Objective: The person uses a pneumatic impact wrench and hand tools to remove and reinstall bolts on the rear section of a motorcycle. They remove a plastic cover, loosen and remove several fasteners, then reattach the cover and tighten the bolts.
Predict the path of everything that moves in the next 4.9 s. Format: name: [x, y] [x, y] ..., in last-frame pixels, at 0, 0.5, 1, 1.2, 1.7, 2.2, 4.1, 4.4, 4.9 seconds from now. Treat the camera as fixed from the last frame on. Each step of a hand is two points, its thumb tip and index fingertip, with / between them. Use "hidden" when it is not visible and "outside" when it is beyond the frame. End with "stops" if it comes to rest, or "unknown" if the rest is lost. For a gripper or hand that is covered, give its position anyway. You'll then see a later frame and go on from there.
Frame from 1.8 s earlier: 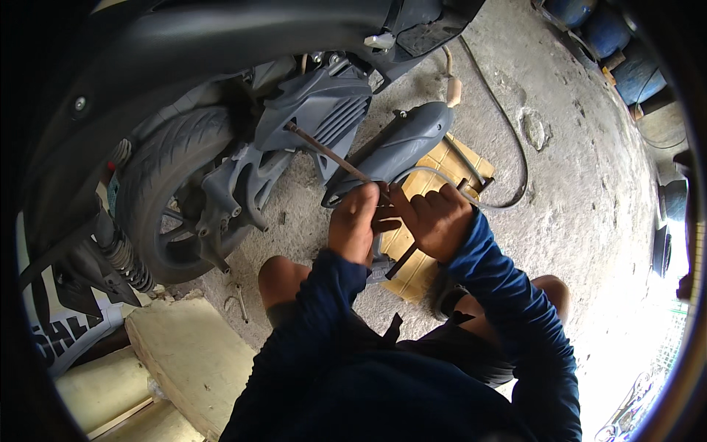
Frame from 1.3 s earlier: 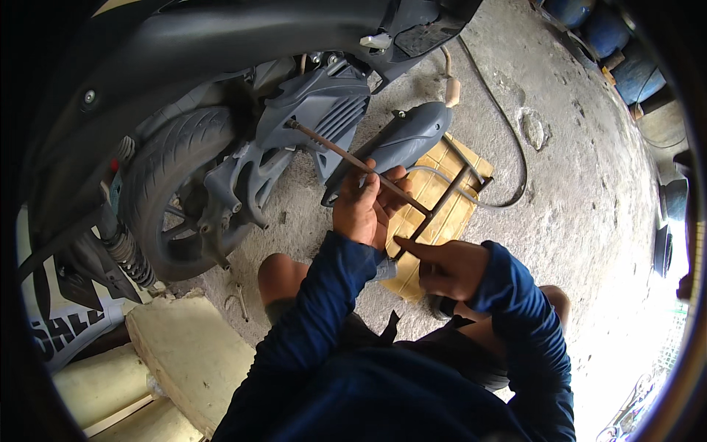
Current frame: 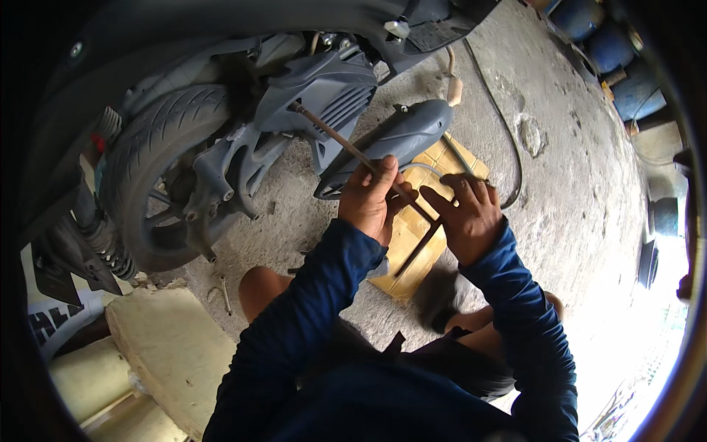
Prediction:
T-handle socket wrench: [372, 168] [372, 163] [365, 161] [362, 168] [364, 171] [365, 166] [369, 170] [369, 171] [390, 193]
left hand: [387, 159]/[390, 166] [381, 161]/[382, 146] [352, 153]/[356, 144] [342, 148]/[342, 141] [335, 146]/[346, 149] [344, 150]/[347, 155] [338, 145]/[344, 143] [348, 150]/[349, 149] [383, 183]/[384, 189]
right hand: [447, 208]/[430, 183] [415, 169]/[403, 192] [382, 193]/[393, 199] [384, 194]/[382, 199] [385, 197]/[382, 197] [385, 197]/[385, 192] [384, 201]/[381, 190] [387, 206]/[396, 196] [412, 231]/[416, 224]

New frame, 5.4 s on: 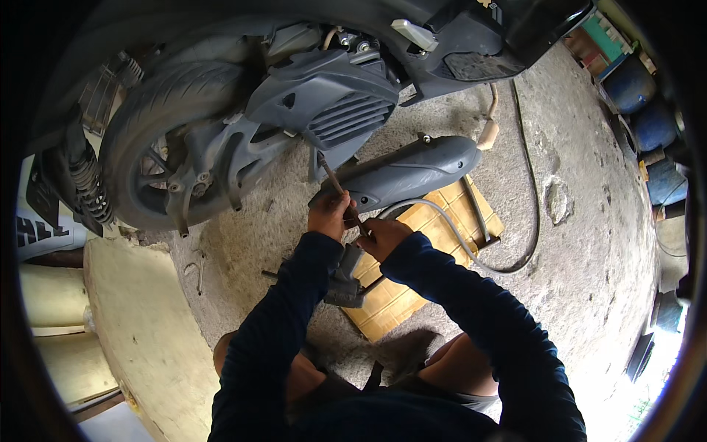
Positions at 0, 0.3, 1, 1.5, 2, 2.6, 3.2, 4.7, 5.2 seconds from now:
left hand: [347, 194]/[347, 196] [347, 189]/[351, 192] [375, 282]/[368, 285] [393, 268]/[386, 256] [403, 267]/[403, 223] [381, 226]/[381, 229] [379, 224]/[382, 224] [374, 224]/[380, 217] [375, 219]/[379, 219]
right hand: [356, 246]/[367, 237] [387, 286]/[397, 271] [398, 276]/[401, 271] [372, 293]/[368, 265] [388, 271]/[384, 281] [400, 271]/[410, 258] [410, 247]/[403, 253] [416, 251]/[380, 278] [407, 274]/[408, 267]

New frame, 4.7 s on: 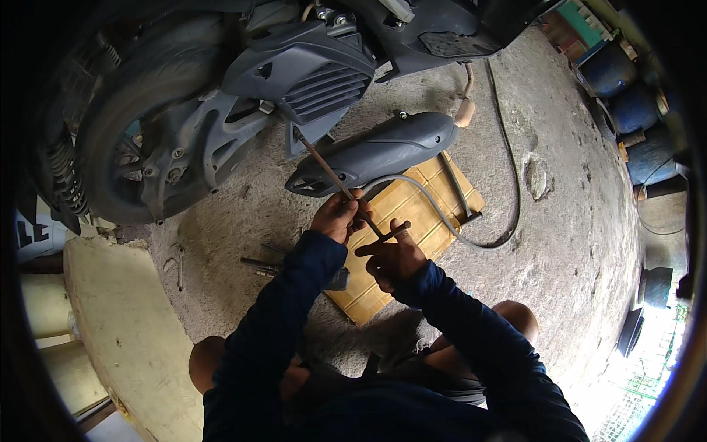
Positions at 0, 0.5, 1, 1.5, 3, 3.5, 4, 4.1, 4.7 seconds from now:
right hand: [399, 223]/[363, 254] [391, 247]/[392, 241] [378, 255]/[381, 262] [396, 243]/[389, 255] [379, 241]/[376, 237] [398, 236]/[365, 255] [389, 247]/[372, 280] [405, 234]/[362, 272] [380, 266]/[382, 274]

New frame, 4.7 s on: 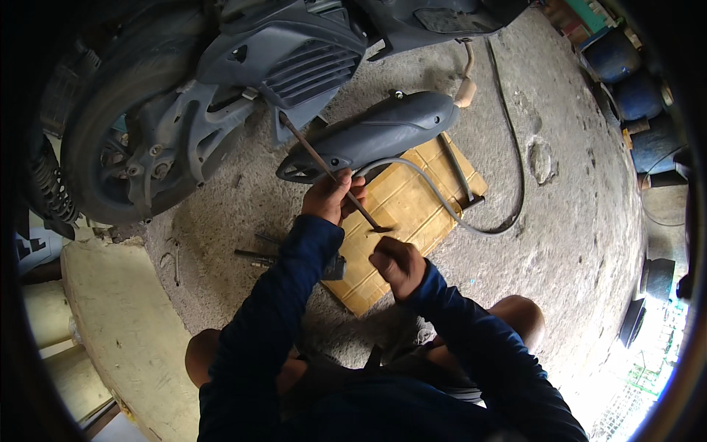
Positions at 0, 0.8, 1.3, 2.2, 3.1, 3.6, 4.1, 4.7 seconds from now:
T-handle socket wrench: [335, 179] [337, 176] [340, 175] [423, 152] [424, 142] [421, 144] [410, 193] [403, 207]
gray vented plastic cover: [288, 60] [288, 60] [288, 60] [288, 60] [301, 48] [301, 35] stops
left hand: [347, 175]/[348, 173] [339, 170]/[341, 162] [339, 163]/[347, 160] [276, 124]/[262, 121] [300, 122]/[286, 120] [286, 99]/[271, 95] [243, 119]/[252, 120] [255, 214]/[255, 214]
right hand: [375, 258]/[378, 266] [390, 232]/[361, 255] [390, 232]/[385, 211] [445, 189]/[442, 166] [455, 179]/[451, 161] [451, 180]/[448, 165] [450, 206]/[439, 201] [425, 206]/[429, 219]

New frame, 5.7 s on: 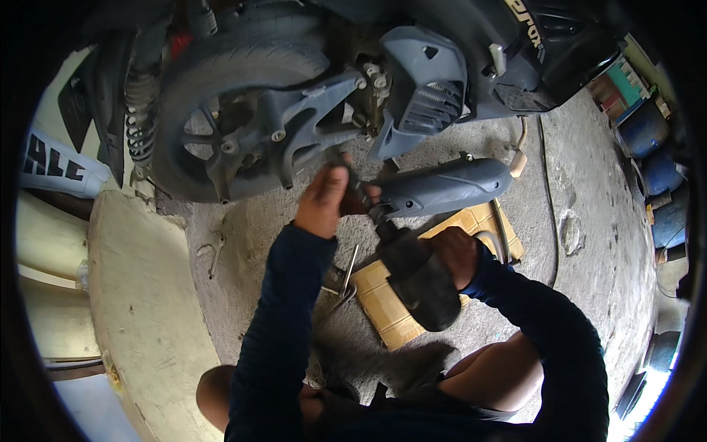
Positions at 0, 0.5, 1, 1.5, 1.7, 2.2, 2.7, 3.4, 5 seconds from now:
T-handle socket wrench: [456, 280] [464, 299] [464, 299] [464, 299] [464, 299] [464, 299] [464, 299] [464, 299] [429, 265]
pneumatic impact wrench: [414, 274] [402, 218] [400, 201] [391, 204] [391, 203] [390, 207] [393, 204] [393, 214] [454, 286]
left hand: [338, 178]/[350, 166] [362, 134]/[381, 143] [362, 113]/[379, 126] [344, 115]/[369, 129] [347, 115]/[367, 132] [347, 114]/[359, 131] [364, 107]/[359, 116] [353, 111]/[376, 125] [337, 140]/[338, 140]
right hand: [427, 258]/[421, 243] [414, 217]/[414, 196] [388, 217]/[390, 194] [391, 216]/[392, 192] [390, 217]/[392, 193] [390, 218]/[393, 194] [389, 220]/[392, 195] [391, 220]/[395, 194] [459, 287]/[453, 282]

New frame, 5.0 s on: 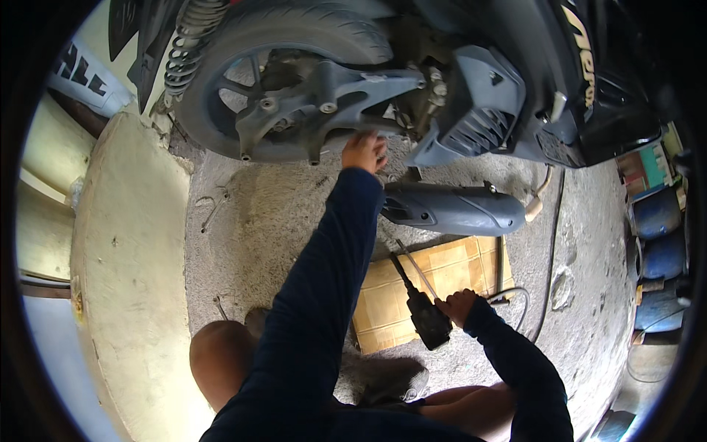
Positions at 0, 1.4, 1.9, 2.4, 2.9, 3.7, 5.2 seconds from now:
left hand: [375, 132]/[375, 133] [399, 133]/[412, 136] [396, 136]/[411, 144] [400, 138]/[413, 143] [403, 136]/[411, 140] [400, 147]/[411, 153] [370, 129]/[357, 118]
right hand: [448, 310]/[442, 303] [427, 283]/[437, 279] [427, 284]/[437, 280] [428, 285]/[435, 281] [429, 284]/[436, 282] [429, 284]/[436, 282] [421, 284]/[432, 280]

